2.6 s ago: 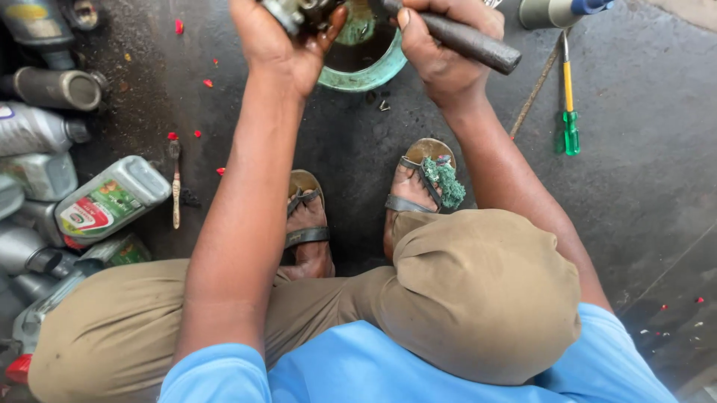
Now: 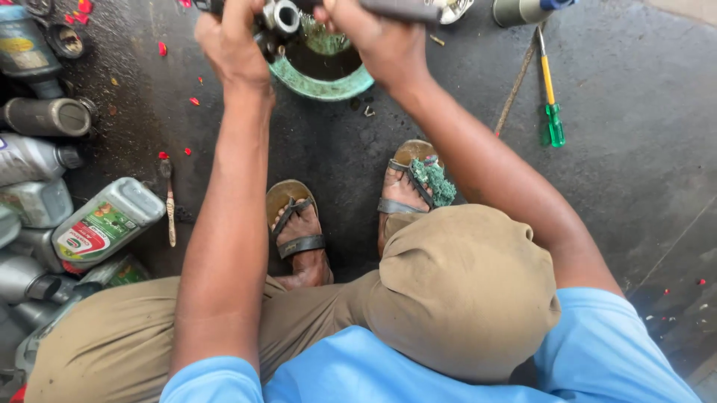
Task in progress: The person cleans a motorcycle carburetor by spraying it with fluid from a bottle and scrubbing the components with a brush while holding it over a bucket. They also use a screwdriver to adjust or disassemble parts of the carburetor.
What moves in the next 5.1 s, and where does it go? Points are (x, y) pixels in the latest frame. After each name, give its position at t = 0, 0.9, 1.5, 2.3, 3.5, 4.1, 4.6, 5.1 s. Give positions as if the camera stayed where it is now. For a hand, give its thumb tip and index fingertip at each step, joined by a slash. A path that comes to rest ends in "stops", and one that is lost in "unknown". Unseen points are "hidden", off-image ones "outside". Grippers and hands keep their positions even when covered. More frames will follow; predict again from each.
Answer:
metal carburetor: (274, 19) (277, 29) (273, 25) (268, 36) (274, 42) (269, 42) (265, 46) (271, 42)
dark-handled paintbrush: (375, 7) (417, 19) (362, 80) (345, 79) (355, 88) (341, 97) (364, 74) (369, 36)
left hand: outside/(255, 13) outside/(250, 4) (229, 12)/(250, 6) (233, 23)/(252, 30) (229, 26)/(252, 26) (220, 19)/(245, 22) (212, 22)/(241, 15) (210, 14)/(243, 10)
right hand: (334, 12)/(326, 11) (386, 6)/(380, 6) (348, 76)/(350, 63) (326, 84)/(324, 70) (322, 86)/(322, 81) (319, 99)/(317, 90) (337, 77)/(335, 67) (339, 40)/(341, 30)

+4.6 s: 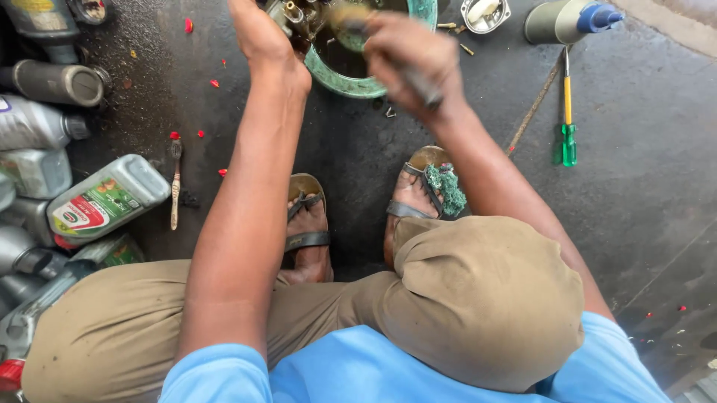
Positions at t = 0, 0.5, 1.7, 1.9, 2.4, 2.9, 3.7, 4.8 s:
metal carburetor: (294, 16) (299, 12) (309, 15) (310, 7) (327, 12) (332, 11) (368, 8) (319, 27)
dark-handled paintbrush: (390, 58) (399, 18) (410, 41) (409, 49) (362, 84) (362, 91) stops
grey squeeze bottle with blue nozzle: (568, 21) (568, 21) (568, 21) (568, 21) (568, 21) (544, 16) outside outside
right hand: (374, 56)/(374, 45) (378, 17)/(381, 6) (386, 36)/(391, 24) (385, 40)/(390, 29) (368, 89)/(354, 77) (523, 8)/outside outside outside

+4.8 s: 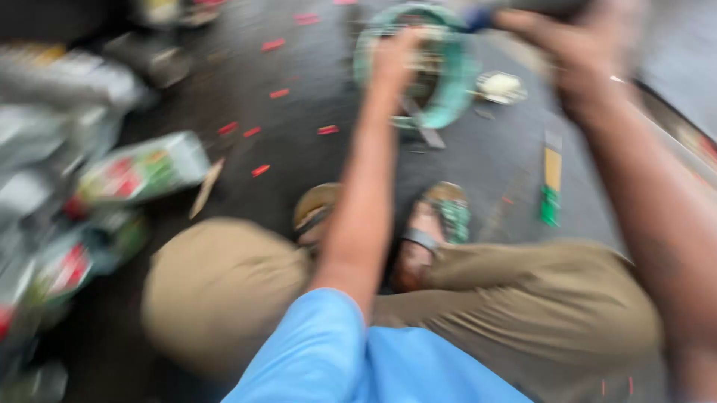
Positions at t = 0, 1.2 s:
metal carburetor: (423, 54) (498, 52)
grey squeeze bottle with blue nozzle: (527, 9) (621, 4)
left hand: (426, 20)/(427, 33) (468, 27)/(477, 28)
right hand: outside (568, 46)/outside

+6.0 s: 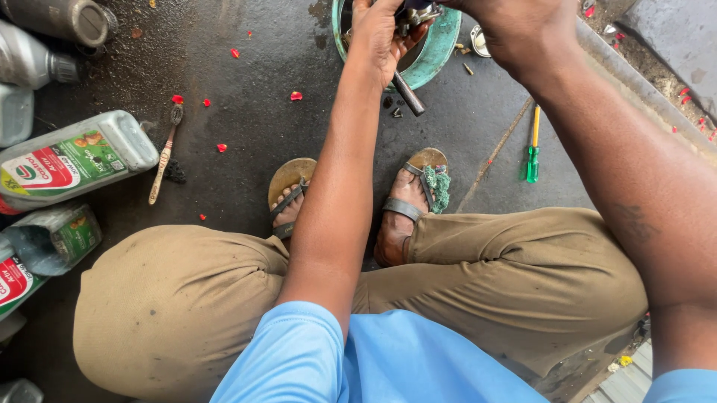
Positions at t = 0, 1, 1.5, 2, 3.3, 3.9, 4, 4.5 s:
metal carburetor: (414, 11) (401, 18) (408, 15) (414, 19) hidden outside outside outside
old toothbrush: (166, 154) (166, 154) (166, 154) (166, 154) (166, 154) (246, 172) (287, 132) (399, 47)
left hand: outside outside outside outside/(398, 7) outside outside outside outside

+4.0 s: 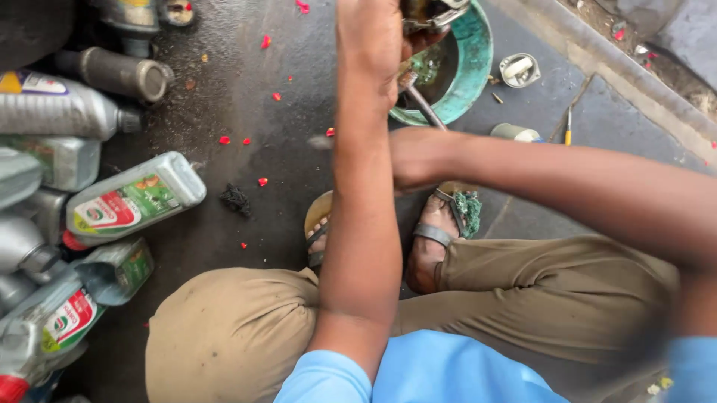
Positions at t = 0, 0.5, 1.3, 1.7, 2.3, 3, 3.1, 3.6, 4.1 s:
metal carburetor: (430, 11) (409, 12) (396, 5) (393, 9) (436, 30) (433, 30) (434, 27) (422, 31) (410, 34)
old toothbrush: (327, 143) (439, 51) (404, 55) (408, 44) (462, 61) (479, 53) (462, 45) (436, 87) (437, 73)
left hand: outside outside (361, 2)/(410, 2) (359, 8)/(393, 12) (406, 4)/(410, 16) outside/(439, 10) outside/(438, 11) (389, 6)/(424, 17) (377, 31)/(404, 21)
right hand: (384, 183)/(365, 172) (426, 107)/(430, 82) (443, 64)/(437, 59) (449, 56)/(439, 41) (521, 85)/(517, 58) (528, 63)/(527, 44) (519, 64)/(518, 49) (486, 96)/(484, 80) (484, 97)/(480, 79)

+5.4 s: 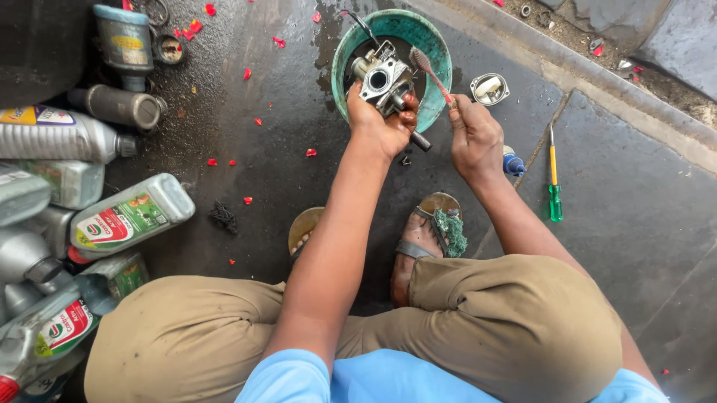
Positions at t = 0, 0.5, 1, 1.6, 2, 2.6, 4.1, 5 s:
metal carburetor: (383, 81) (389, 77) (377, 74) (381, 64) (377, 63) (377, 77) (377, 68) (383, 76)
old toothbrush: (443, 88) (439, 107) (421, 115) (413, 106) (411, 107) (403, 64) (408, 102) (413, 74)
left hand: (362, 81)/(395, 73) (357, 54)/(389, 54) (365, 70)/(361, 46) (401, 79)/(361, 47) (400, 79)/(361, 50) (336, 67)/(372, 50) (380, 80)/(356, 46) (352, 54)/(372, 43)
right hand: (452, 112)/(449, 102) (452, 127)/(448, 115) (439, 131)/(432, 116) (420, 121)/(409, 127) (414, 116)/(412, 127) (422, 86)/(418, 67) (420, 110)/(404, 92) (425, 98)/(421, 74)

